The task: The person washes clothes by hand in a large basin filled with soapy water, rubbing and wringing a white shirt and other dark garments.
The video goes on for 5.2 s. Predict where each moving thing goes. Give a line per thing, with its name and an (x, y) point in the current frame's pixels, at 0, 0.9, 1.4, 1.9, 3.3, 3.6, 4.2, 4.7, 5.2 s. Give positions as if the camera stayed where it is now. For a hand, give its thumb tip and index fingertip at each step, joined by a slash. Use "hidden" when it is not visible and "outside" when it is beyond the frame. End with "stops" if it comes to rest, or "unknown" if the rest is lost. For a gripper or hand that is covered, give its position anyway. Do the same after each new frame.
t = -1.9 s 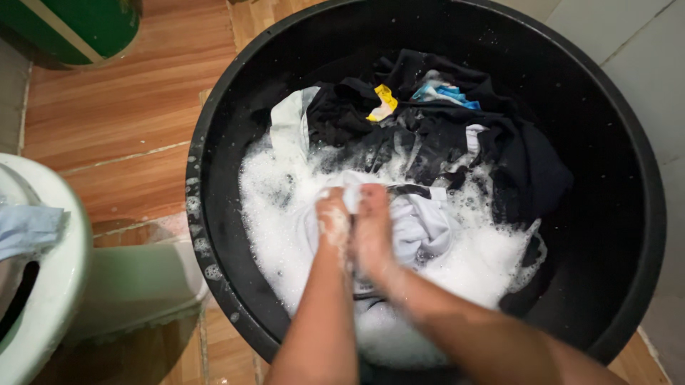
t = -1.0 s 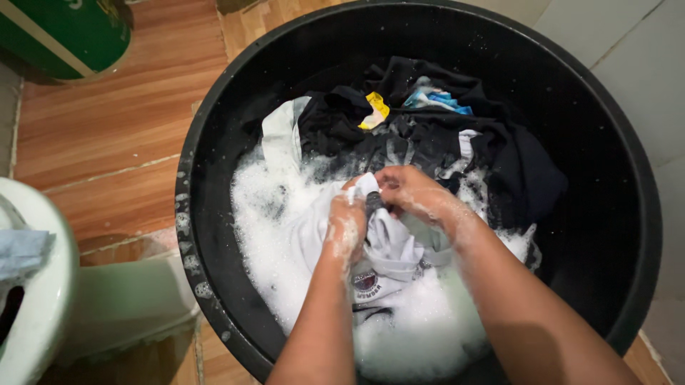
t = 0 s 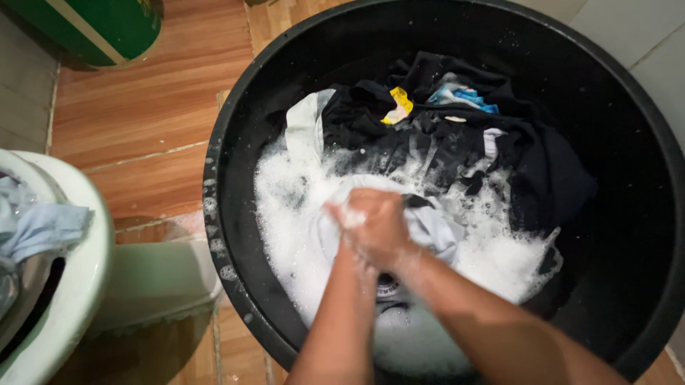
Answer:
white shirt with dark collar trim: (407, 233) (403, 235) (402, 233) (401, 240) (413, 243) (412, 233) (398, 238) (386, 236) (392, 244)
small cream soap bar: (456, 119) (456, 119) (456, 119) (456, 119) (456, 119) (456, 119) (456, 119) (456, 119) (448, 142)
left hand: (381, 187)/(385, 188) (362, 182)/(361, 175) (387, 190)/(387, 192) (423, 200)/(420, 195) (396, 177)/(391, 164) (381, 168)/(381, 160) (419, 199)/(406, 202) (414, 234)/(404, 233) (419, 237)/(413, 235)
right hand: (341, 213)/(345, 215) (410, 200)/(419, 192) (357, 201)/(361, 201) (398, 159)/(410, 183) (393, 201)/(396, 194) (390, 168)/(392, 164) (440, 209)/(443, 218) (447, 125)/(455, 116) (465, 133)/(459, 133)

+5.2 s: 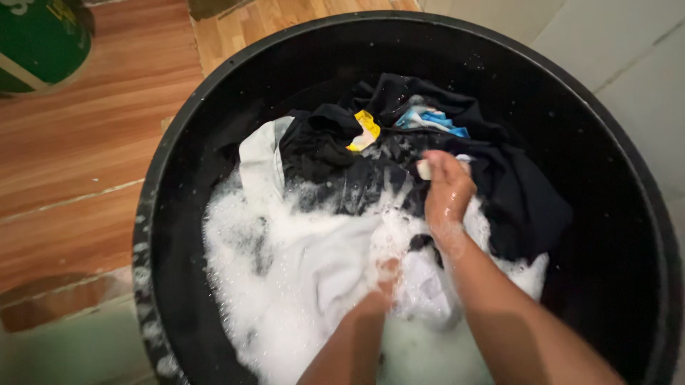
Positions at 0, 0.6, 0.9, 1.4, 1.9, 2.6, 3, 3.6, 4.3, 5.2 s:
white shirt with dark collar trim: (369, 276) (389, 296) (378, 311) (379, 290) (387, 297) (380, 290) (408, 273) (398, 276) (365, 288) (385, 260)
small cream soap bar: (424, 169) (401, 212) (401, 212) (401, 212) (401, 212) (401, 212) (401, 212) (401, 212) (401, 212) hidden
left hand: (399, 267)/(391, 264) (379, 245)/(375, 229) (385, 243)/(387, 234) (417, 261)/(414, 248) (360, 275)/(346, 246) (389, 253)/(396, 246) (374, 249)/(365, 248) (325, 264)/(302, 277) (335, 222)/(319, 213) (381, 260)/(375, 261)
right hand: (441, 158)/(434, 157) (423, 276)/(414, 258) (353, 270)/(347, 274) (423, 217)/(426, 221) (393, 277)/(395, 252) (351, 259)/(354, 248) (456, 190)/(460, 197) (460, 213)/(473, 205) (308, 277)/(310, 250) (422, 243)/(434, 232)

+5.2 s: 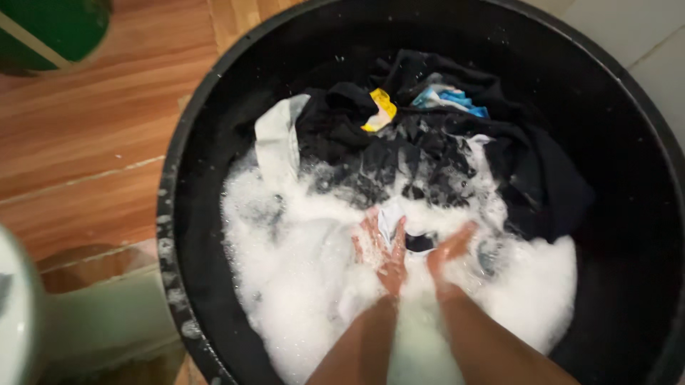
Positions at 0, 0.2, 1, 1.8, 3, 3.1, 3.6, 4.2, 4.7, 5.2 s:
white shirt with dark collar trim: (396, 241) (381, 250) (409, 262) (405, 261) (397, 260) (398, 252) (389, 265) (399, 257) (373, 258) (389, 274)
left hand: (392, 242)/(386, 242) (392, 241)/(390, 240) (361, 225)/(383, 223) (386, 214)/(381, 230) (337, 205)/(362, 213) (346, 208)/(372, 213) (350, 209)/(391, 213) (367, 221)/(348, 208) (306, 202)/(298, 185) (345, 210)/(361, 200)
right hand: (433, 224)/(446, 214) (428, 222)/(440, 208) (366, 223)/(358, 204) (386, 200)/(370, 194) (343, 212)/(326, 208) (349, 211)/(334, 202) (371, 202)/(371, 204) (452, 142)/(463, 127) (376, 220)/(374, 199) (340, 234)/(343, 235)

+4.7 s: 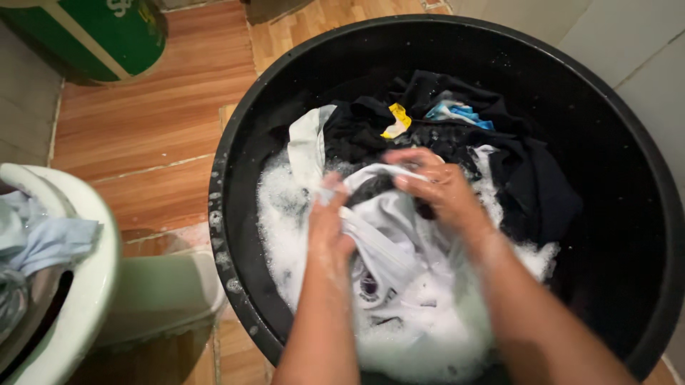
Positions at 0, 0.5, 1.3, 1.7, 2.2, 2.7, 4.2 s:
white shirt with dark collar trim: (387, 235) (400, 254) (381, 236) (391, 255) (390, 248) (407, 211) (382, 244)
left hand: (333, 188)/(326, 175) (364, 199)/(378, 193) (325, 189)/(335, 183) (374, 208)/(383, 212) (399, 224)/(372, 217) (408, 159)/(422, 162) (396, 220)/(398, 225)
right hand: (394, 199)/(392, 185) (360, 216)/(363, 216) (387, 193)/(381, 189) (350, 215)/(362, 219) (413, 169)/(416, 186) (419, 230)/(408, 212) (417, 240)/(407, 236)

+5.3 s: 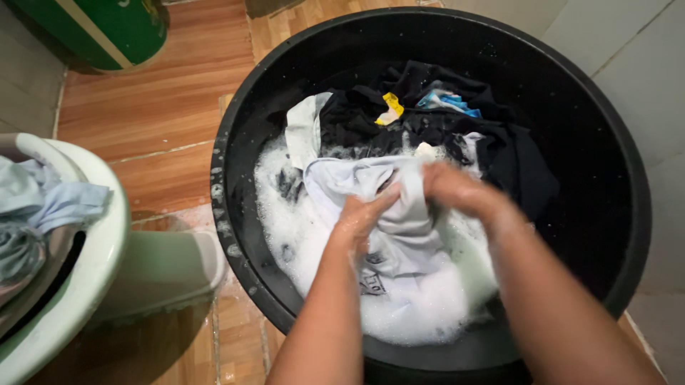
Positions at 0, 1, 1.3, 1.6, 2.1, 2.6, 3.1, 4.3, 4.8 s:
white shirt with dark collar trim: (387, 219) (374, 211) (374, 210) (387, 216) (376, 209) (373, 210) (381, 218) (381, 221) (365, 209)
left hand: (391, 184)/(377, 188) (367, 169)/(375, 168) (387, 182)/(387, 180) (372, 173)/(361, 176) (340, 161)/(356, 161) (385, 181)/(388, 184) (377, 191)/(377, 193) (362, 179)/(359, 186) (364, 171)/(370, 174)
right hand: (419, 187)/(413, 190) (378, 187)/(367, 172) (378, 187)/(379, 190) (425, 169)/(439, 164) (403, 195)/(408, 173) (357, 199)/(364, 195) (419, 205)/(404, 169) (404, 196)/(395, 161) (332, 215)/(335, 191)

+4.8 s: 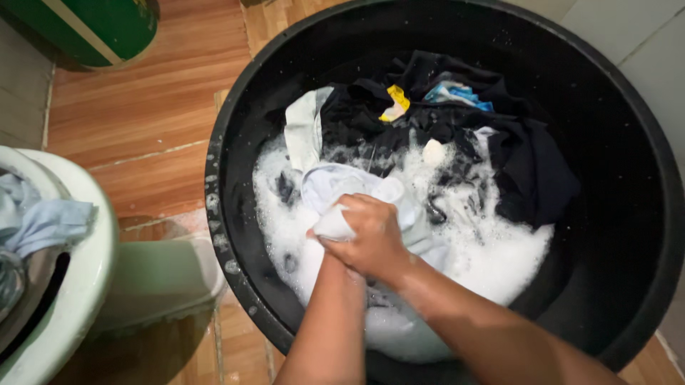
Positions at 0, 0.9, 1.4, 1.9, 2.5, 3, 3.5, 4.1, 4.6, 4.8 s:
white shirt with dark collar trim: (369, 219) (394, 204) (381, 188) (382, 204) (397, 219) (399, 217) (374, 195) (405, 220) (394, 217) (381, 209)
left hand: (366, 177)/(374, 178) (390, 181)/(387, 181) (293, 138)/(306, 119) (324, 177)/(323, 168) (395, 110)/(390, 134) (386, 184)/(360, 152) (398, 210)/(386, 175) (390, 206)/(378, 179) (316, 150)/(316, 137) (324, 179)/(335, 169)
right hand: (333, 230)/(335, 203) (413, 252)/(426, 213) (456, 152)/(462, 130) (419, 225)/(422, 213) (399, 200)/(399, 183) (435, 159)/(439, 136) (396, 217)/(406, 203) (439, 198)/(438, 195) (414, 209)/(423, 184) (355, 197)/(360, 177)

